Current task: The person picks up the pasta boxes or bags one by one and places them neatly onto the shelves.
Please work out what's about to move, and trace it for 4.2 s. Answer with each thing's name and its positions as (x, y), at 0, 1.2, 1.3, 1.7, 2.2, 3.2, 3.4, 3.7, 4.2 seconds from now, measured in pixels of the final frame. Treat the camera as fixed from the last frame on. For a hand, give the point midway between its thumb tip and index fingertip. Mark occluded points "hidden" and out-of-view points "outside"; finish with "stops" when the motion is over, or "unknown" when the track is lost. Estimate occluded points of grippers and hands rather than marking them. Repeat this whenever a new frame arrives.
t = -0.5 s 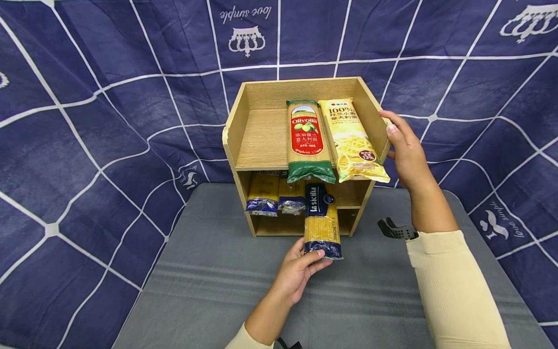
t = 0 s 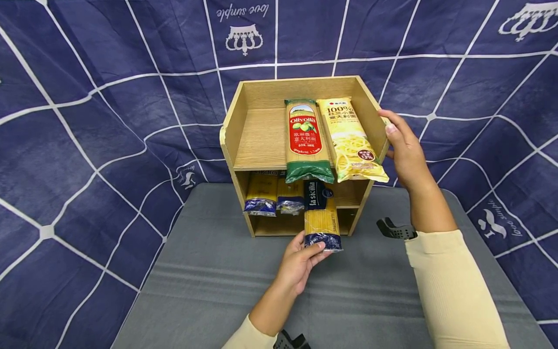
dark blue and yellow La Sicilia spaghetti bag: (320, 211) (319, 199) (319, 199) (319, 199) (318, 197) (317, 189) stops
left hand: (319, 238) (311, 240) (311, 243) (324, 237) (331, 224) (327, 203) stops

